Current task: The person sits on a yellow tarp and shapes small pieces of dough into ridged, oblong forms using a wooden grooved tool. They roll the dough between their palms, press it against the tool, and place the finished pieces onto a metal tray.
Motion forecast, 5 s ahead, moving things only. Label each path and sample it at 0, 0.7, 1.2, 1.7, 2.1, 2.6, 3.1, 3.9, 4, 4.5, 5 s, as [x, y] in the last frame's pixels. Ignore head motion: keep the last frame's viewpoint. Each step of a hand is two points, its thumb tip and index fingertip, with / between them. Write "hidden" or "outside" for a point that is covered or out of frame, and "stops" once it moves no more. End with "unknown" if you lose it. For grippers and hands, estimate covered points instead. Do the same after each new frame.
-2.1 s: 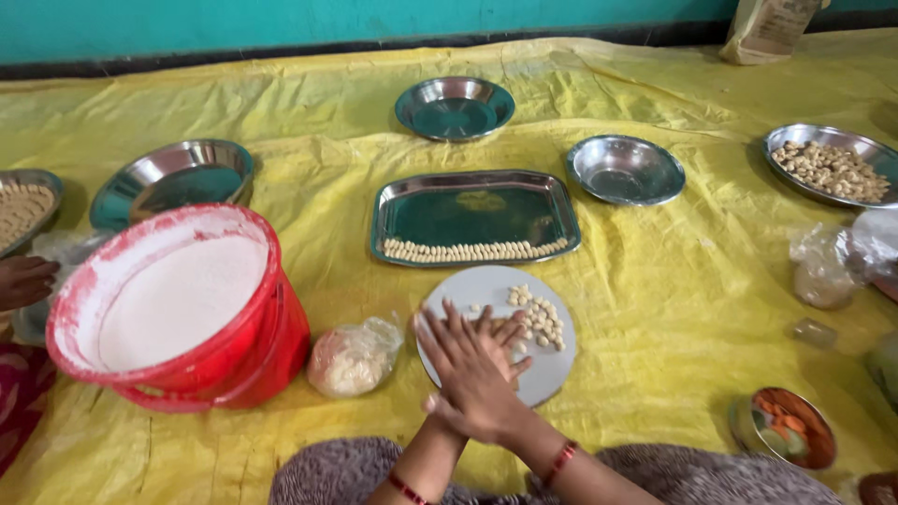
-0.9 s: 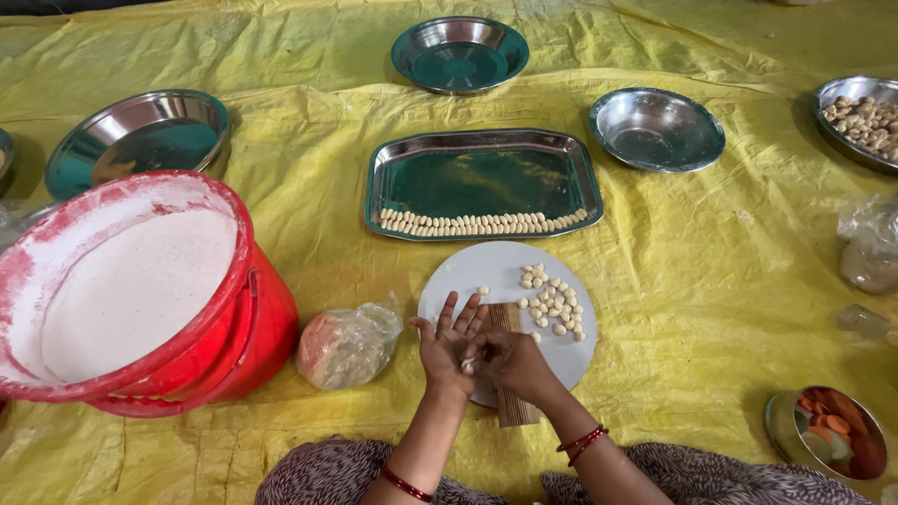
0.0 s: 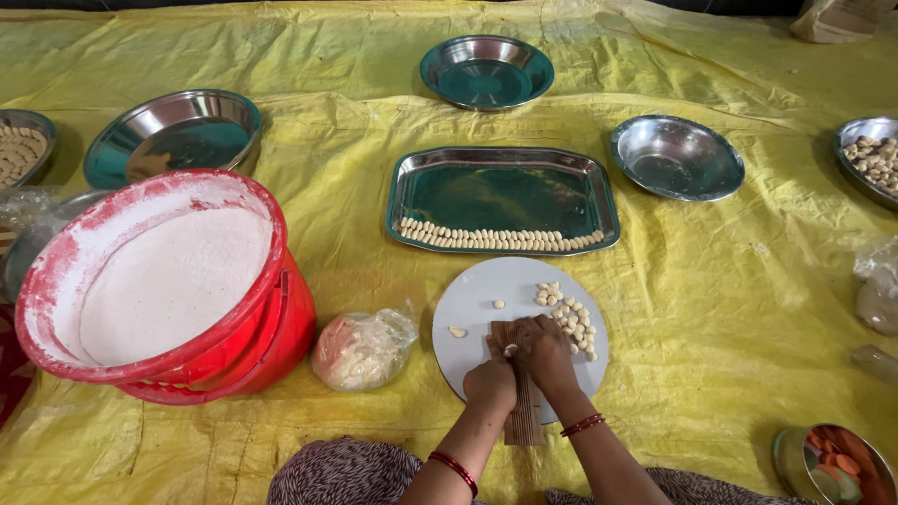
small dough piece: [509, 349] [507, 327] [507, 312] [506, 294] stops
small dough piece: [498, 304] [498, 304] [496, 335] [493, 374] hidden hidden hidden [515, 361] [539, 333] [507, 351] [505, 340]
left hand: [513, 402]/[484, 335] [505, 394]/[483, 336] [511, 401]/[482, 334] [477, 327]/[500, 321] [469, 343]/[511, 327] [474, 345]/[514, 322] [482, 346]/[544, 335] [466, 304]/[509, 296] [525, 327]/[519, 317] [493, 371]/[482, 334] [500, 398]/[480, 330]
right hand: [512, 352]/[517, 327] [511, 330]/[513, 324] [495, 303]/[497, 293] [492, 355]/[495, 330] [463, 387]/[451, 316] [452, 400]/[458, 320] [448, 409]/[453, 329] [521, 361]/[520, 348] [539, 342]/[538, 330] [511, 355]/[508, 347] [505, 347]/[515, 315]

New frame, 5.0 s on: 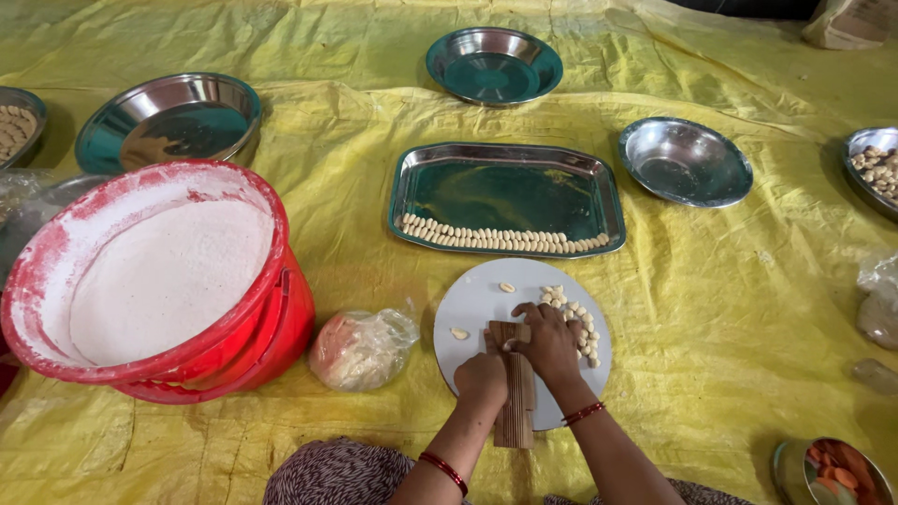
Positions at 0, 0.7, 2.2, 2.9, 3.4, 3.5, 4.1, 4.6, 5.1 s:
small dough piece: [511, 344] [517, 322] [540, 288] stops
left hand: [500, 399]/[481, 330] [497, 381]/[477, 330] [508, 440]/[477, 423] outside/[509, 495] outside/[450, 481] outside/[447, 478] [515, 396]/[515, 410] [528, 292]/[581, 293] [517, 297]/[560, 281]
right hand: [507, 349]/[518, 316] [513, 325]/[517, 316] outside outside outside outside [595, 390]/[586, 373] [535, 342]/[540, 310] [512, 344]/[517, 282]

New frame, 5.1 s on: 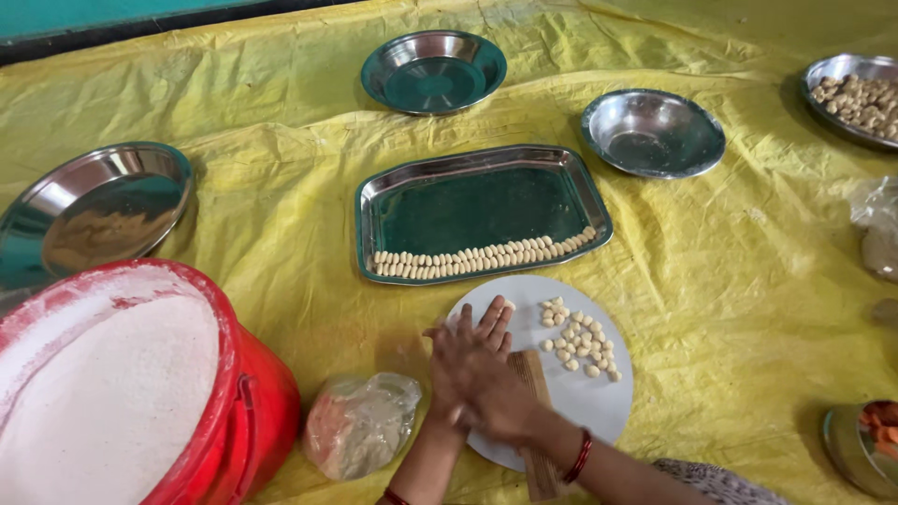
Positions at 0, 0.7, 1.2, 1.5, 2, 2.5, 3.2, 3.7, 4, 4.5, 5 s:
small dough piece: hidden hidden hidden [463, 374] [491, 334] [502, 380] [496, 356] [497, 318] stops
left hand: [450, 339]/[493, 307] [433, 329]/[484, 304] [429, 326]/[474, 337] [423, 326]/[481, 313] [449, 317]/[454, 292] [493, 388]/[479, 323] [498, 397]/[475, 314] [485, 388]/[473, 314] [489, 337]/[470, 305] [452, 350]/[498, 321] [432, 350]/[491, 311]
right hand: [448, 403]/[438, 331] [447, 410]/[441, 337] [434, 425]/[421, 346] [470, 341]/[449, 312] [498, 344]/[495, 333] [509, 388]/[505, 379] [504, 358]/[501, 337] [533, 355]/[526, 341] [523, 348]/[522, 340] [439, 427]/[418, 352] [420, 452]/[401, 365]

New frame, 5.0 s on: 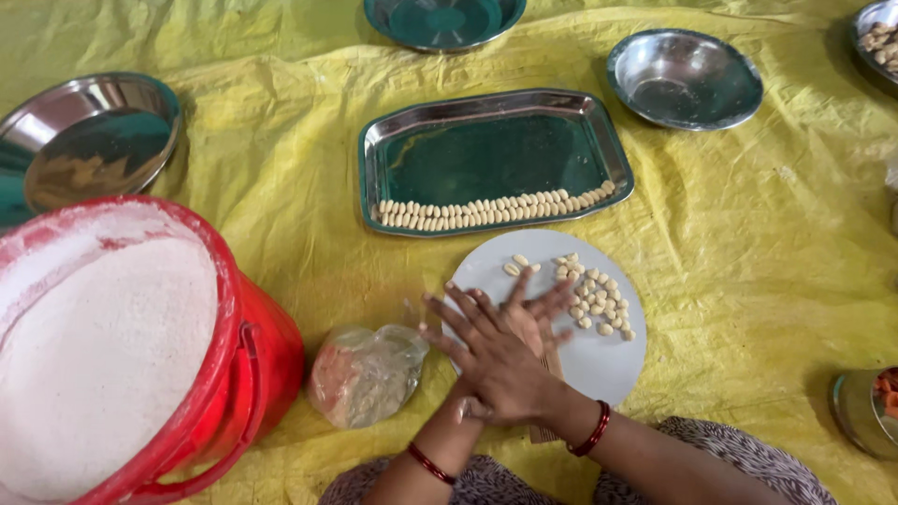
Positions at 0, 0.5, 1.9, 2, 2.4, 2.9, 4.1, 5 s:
small dough piece: hidden hidden [537, 303] [536, 306] [528, 316] [532, 301] [522, 290] [522, 290]
left hand: [460, 295]/[524, 260] [467, 291]/[533, 261] [535, 340]/[519, 276] [530, 353]/[517, 274] [524, 348]/[508, 267] [527, 356]/[505, 266] [509, 338]/[503, 264] [480, 293]/[513, 249]
right hand: [447, 397]/[429, 308] [445, 372]/[439, 287] [541, 308]/[541, 295] [536, 320]/[531, 309] [528, 330]/[530, 306] [522, 321]/[528, 285] [569, 307]/[574, 299] [464, 343]/[457, 284]

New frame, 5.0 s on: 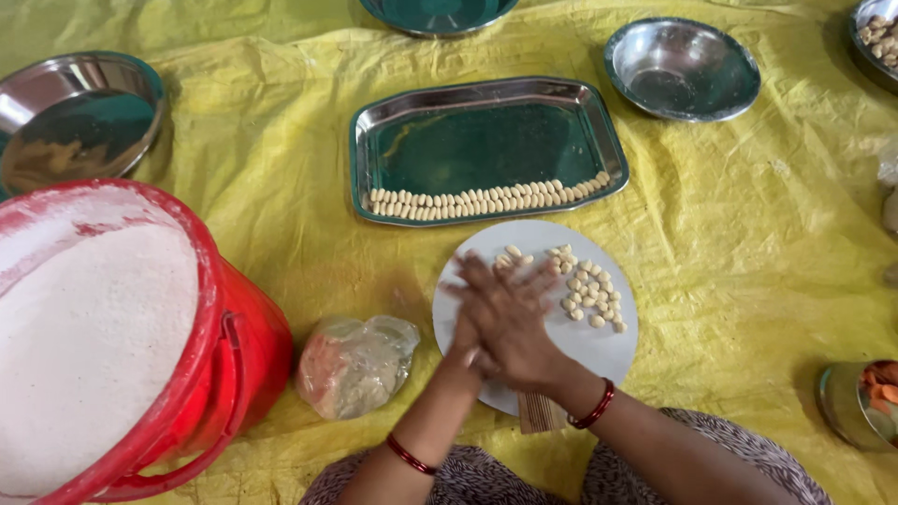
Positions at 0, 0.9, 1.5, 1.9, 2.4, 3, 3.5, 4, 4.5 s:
small dough piece: hidden hidden hidden [498, 339] [501, 315] hidden hidden [518, 310] [526, 302]
left hand: [480, 294]/[513, 250] [480, 288]/[525, 263] [455, 285]/[548, 273] [452, 274]/[524, 258] [451, 264]/[502, 252] [515, 338]/[503, 269] [516, 351]/[507, 271] [513, 357]/[501, 272] [504, 317]/[486, 269]
right hand: [464, 345]/[457, 286] [457, 351]/[472, 268] [451, 383]/[437, 299] [500, 301]/[473, 271] [508, 322]/[506, 305] [533, 338]/[530, 327] [524, 317]/[526, 289] [528, 304]/[530, 289] [567, 245]/[574, 235]

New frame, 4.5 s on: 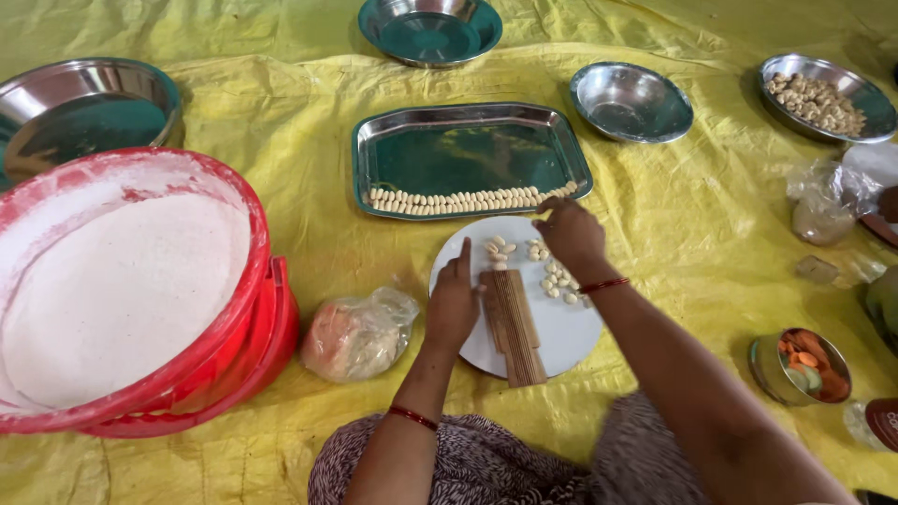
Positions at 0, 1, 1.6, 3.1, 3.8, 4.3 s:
small dough piece: hidden [512, 296] hidden hidden [468, 298] [510, 306]
left hand: [480, 288]/[465, 244] [436, 279]/[462, 265] [504, 282]/[563, 260] [454, 291]/[497, 293] [416, 243]/[467, 226] [484, 316]/[478, 279]
right hand: [534, 225]/[540, 217] [515, 301]/[513, 286] [490, 337]/[478, 256] [444, 350]/[424, 295] [471, 301]/[474, 287] [510, 311]/[509, 303]

